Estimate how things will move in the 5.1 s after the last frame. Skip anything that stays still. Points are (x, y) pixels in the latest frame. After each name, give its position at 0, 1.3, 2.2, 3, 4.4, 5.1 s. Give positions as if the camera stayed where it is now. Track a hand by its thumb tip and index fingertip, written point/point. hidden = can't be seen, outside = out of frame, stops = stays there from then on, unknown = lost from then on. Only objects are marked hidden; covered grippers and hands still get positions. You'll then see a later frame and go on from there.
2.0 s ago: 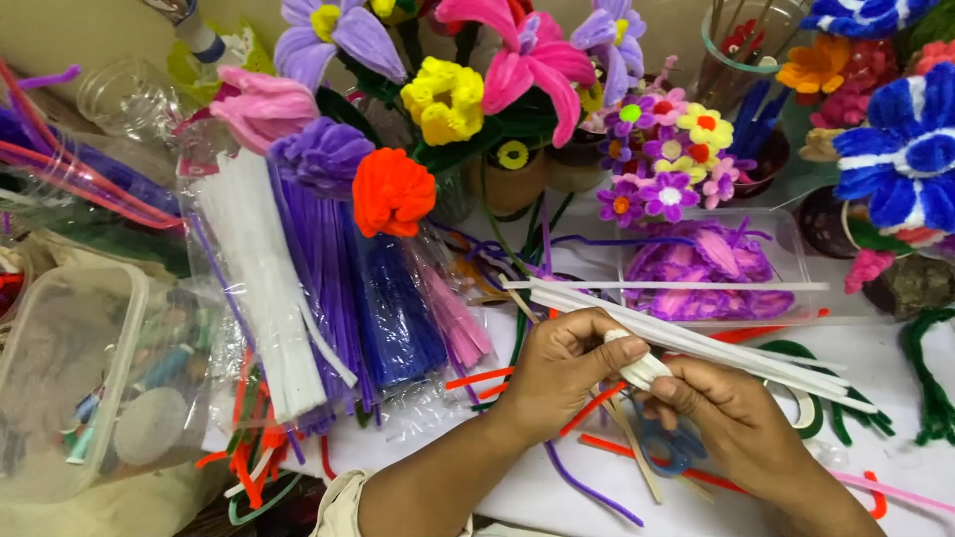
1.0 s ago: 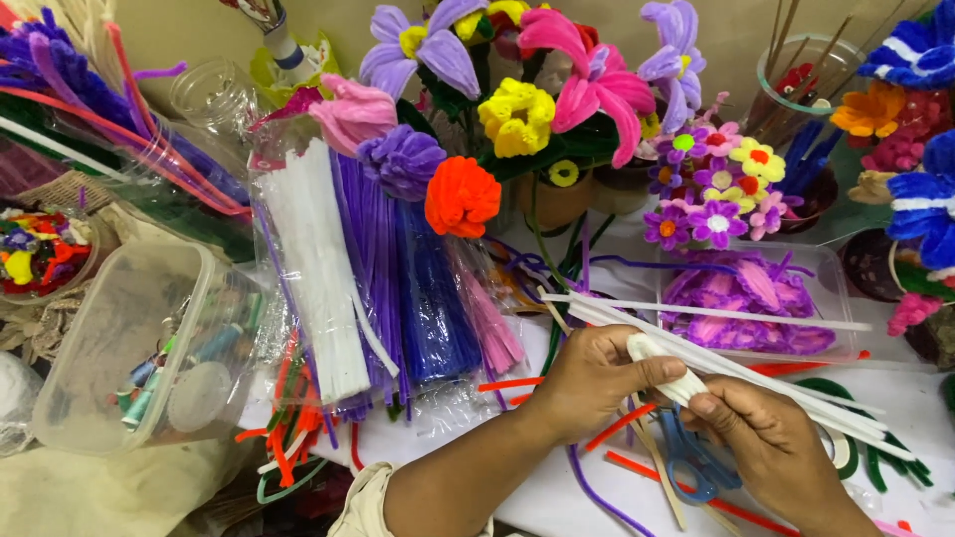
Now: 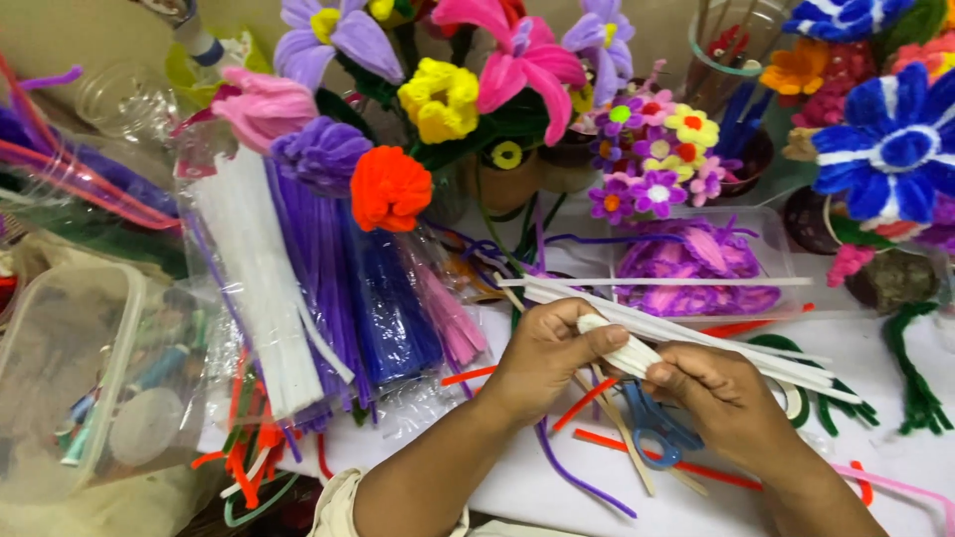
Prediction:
white pipe-cleaner petal: (624, 349) (634, 372) (631, 371) (637, 328) (634, 350) (637, 357)
left hand: (623, 335)/(614, 338) (625, 365)/(595, 380) (630, 371)/(621, 385) (580, 291)/(600, 302) (624, 352)/(620, 365) (635, 362)/(622, 380)
right hand: (652, 369)/(653, 400) (633, 381)/(644, 365) (641, 366)/(645, 370) (685, 339)/(694, 341) (650, 354)/(658, 340) (662, 349)/(647, 347)

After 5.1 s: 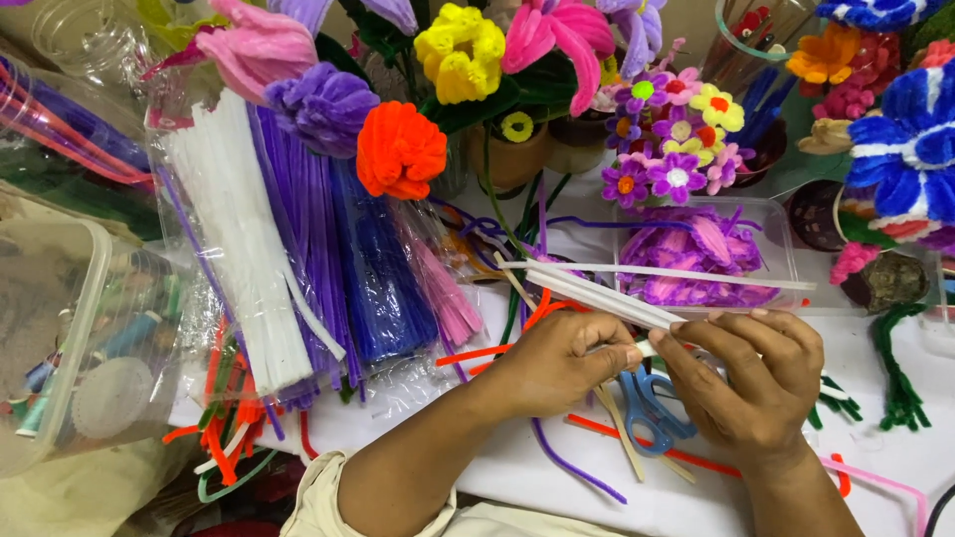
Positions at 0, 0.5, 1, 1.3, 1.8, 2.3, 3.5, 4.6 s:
white pipe-cleaner petal: (643, 349) (646, 336) (633, 373) (657, 437) (635, 340) (666, 430) (643, 337) (649, 353)
left hand: (639, 354)/(625, 372) (634, 343)/(630, 360) (626, 376)/(610, 383) (647, 446)/(647, 459) (630, 338)/(622, 345) (650, 428)/(653, 435) (638, 334)/(633, 339) (644, 355)/(639, 356)
right hand: (670, 343)/(656, 340) (676, 344)/(665, 344) (676, 363)/(655, 366) (658, 401)/(650, 411) (634, 366)/(638, 360) (671, 407)/(659, 409) (640, 365)/(643, 368) (647, 361)/(651, 336)

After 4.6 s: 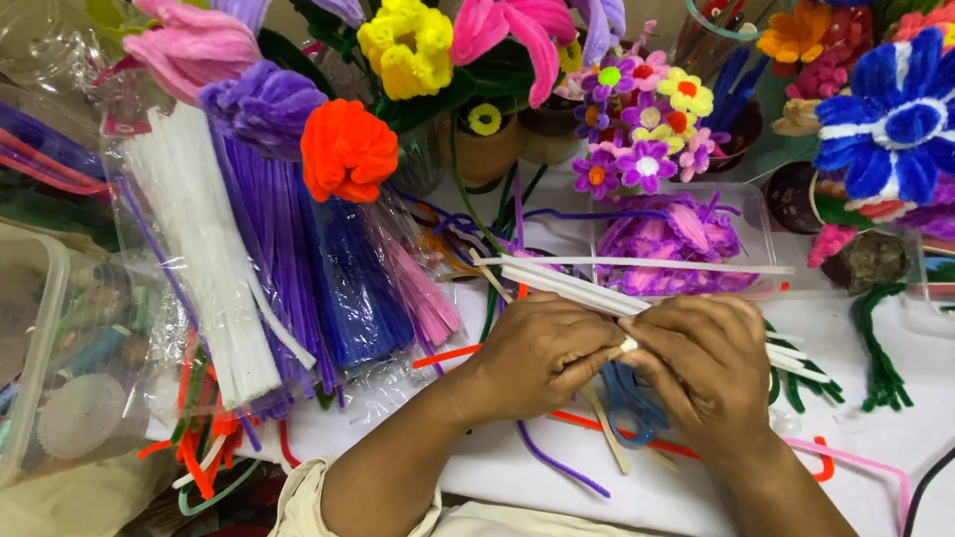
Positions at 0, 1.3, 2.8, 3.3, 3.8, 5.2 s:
white pipe-cleaner petal: (627, 345) (674, 323) (663, 321) (658, 327) (655, 352) (630, 374)
left hand: (621, 347)/(616, 348) (638, 364)/(636, 373) (629, 350)/(621, 355) (639, 364)/(627, 357) (629, 367)/(633, 366) (631, 373)/(617, 383)
right hand: (625, 352)/(628, 327) (653, 350)/(645, 316) (645, 337)/(642, 330) (673, 315)/(686, 326) (674, 314)/(671, 345) (634, 385)/(629, 359)

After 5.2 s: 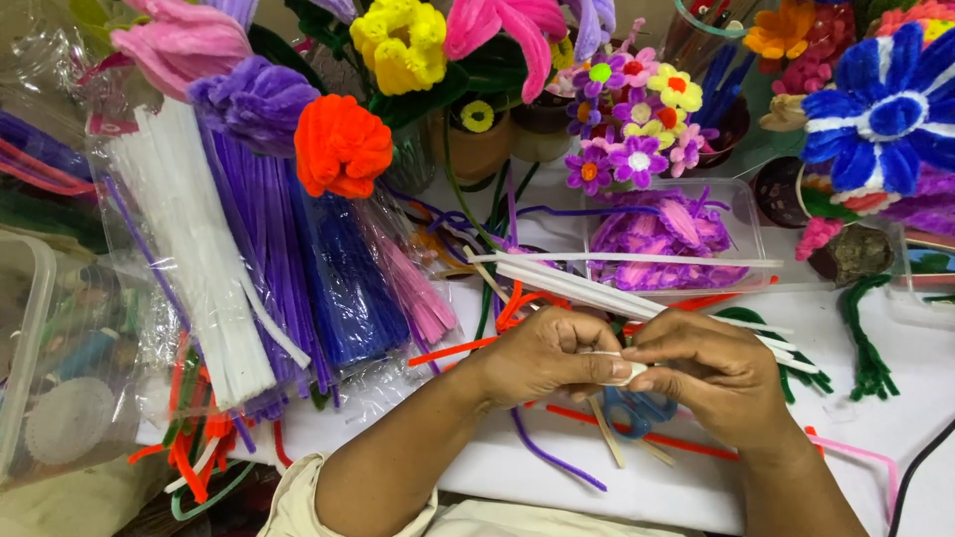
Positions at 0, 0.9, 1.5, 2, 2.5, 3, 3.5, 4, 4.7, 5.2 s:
white pipe-cleaner petal: (627, 371) (625, 359) (617, 369) (625, 363) (609, 365) (630, 364) (644, 339) (651, 318) (594, 317) (597, 315)
left hand: (627, 371)/(613, 381) (625, 361)/(619, 372) (619, 366)/(611, 377) (617, 370)/(614, 377) (615, 360)/(603, 376) (603, 376)/(601, 377) (613, 367)/(610, 357) (625, 355)/(618, 297) (595, 296)/(591, 313) (597, 304)/(594, 299)
right hand: (630, 383)/(625, 357) (646, 351)/(637, 360) (626, 377)/(625, 354) (626, 373)/(634, 368) (625, 364)/(619, 390) (667, 359)/(644, 380) (690, 335)/(650, 349) (632, 345)/(617, 328) (592, 363)/(580, 332) (596, 355)/(584, 339)

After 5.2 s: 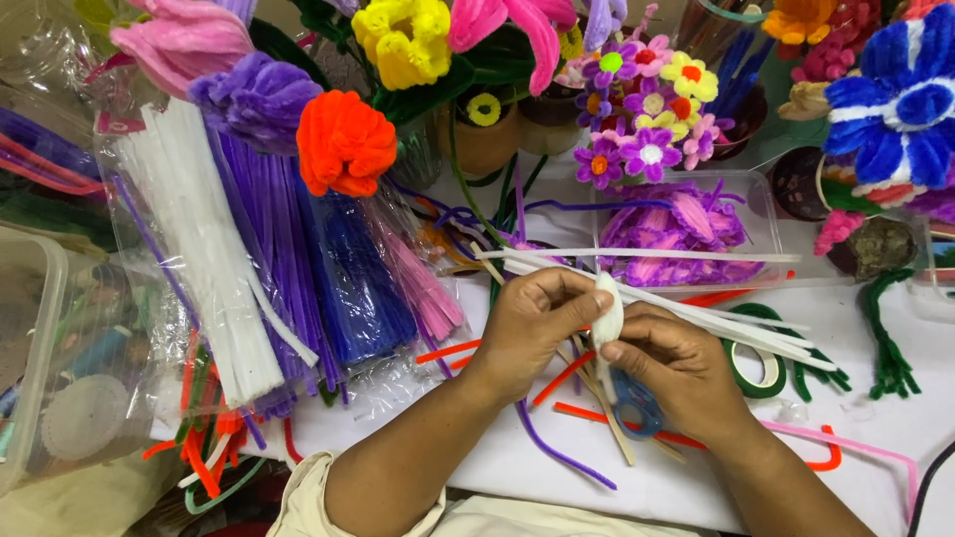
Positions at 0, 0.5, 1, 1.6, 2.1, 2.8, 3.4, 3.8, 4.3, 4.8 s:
white pipe-cleaner petal: (606, 312) (607, 310) (677, 313) (669, 307) (666, 313) (655, 308) (632, 306) (630, 316) (625, 322) (643, 312)
left hand: (607, 301)/(604, 295) (608, 305)/(605, 299) (635, 349)/(634, 339) (626, 341)/(625, 341) (621, 347)/(621, 347) (617, 349)/(616, 351) (611, 320)/(614, 317) (610, 317)/(619, 319) (619, 326)/(622, 337) (621, 329)/(620, 353)
right hand: (605, 352)/(593, 336) (608, 342)/(599, 329) (643, 328)/(637, 315) (643, 313)/(631, 303) (628, 312)/(628, 310) (630, 303)/(625, 312) (653, 310)/(642, 279) (655, 322)/(654, 320) (656, 326)/(657, 328) (671, 315)/(664, 283)

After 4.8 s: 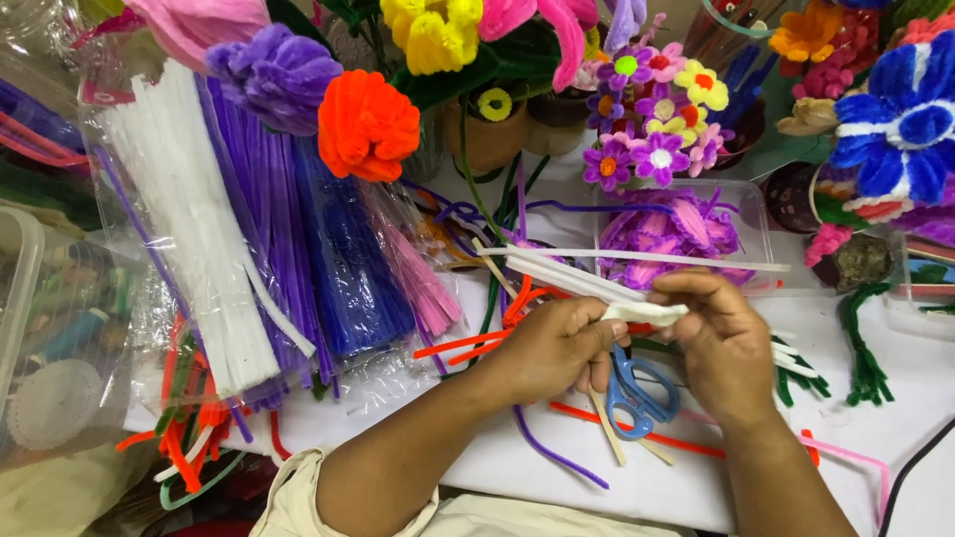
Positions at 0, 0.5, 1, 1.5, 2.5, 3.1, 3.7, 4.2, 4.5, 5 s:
white pipe-cleaner petal: (643, 312) (647, 319) (632, 305) (620, 305) (643, 337) (651, 371) (650, 356) (660, 342) (669, 332) (673, 348)
left hand: (622, 328)/(620, 351) (634, 344)/(628, 368) (613, 323)/(604, 347) (615, 313)/(626, 306) (631, 342)/(646, 349) (634, 378)/(630, 403) (633, 362)/(623, 378) (633, 350)/(630, 365) (629, 356)/(646, 345) (632, 366)/(641, 362)
right hand: (671, 315)/(664, 284) (623, 304)/(618, 298) (665, 303)/(648, 276) (655, 316)/(645, 309) (666, 319)/(659, 340) (654, 395)/(660, 358) (681, 385)/(661, 318) (695, 359)/(699, 345) (687, 338)/(670, 322) (697, 344)/(658, 332)

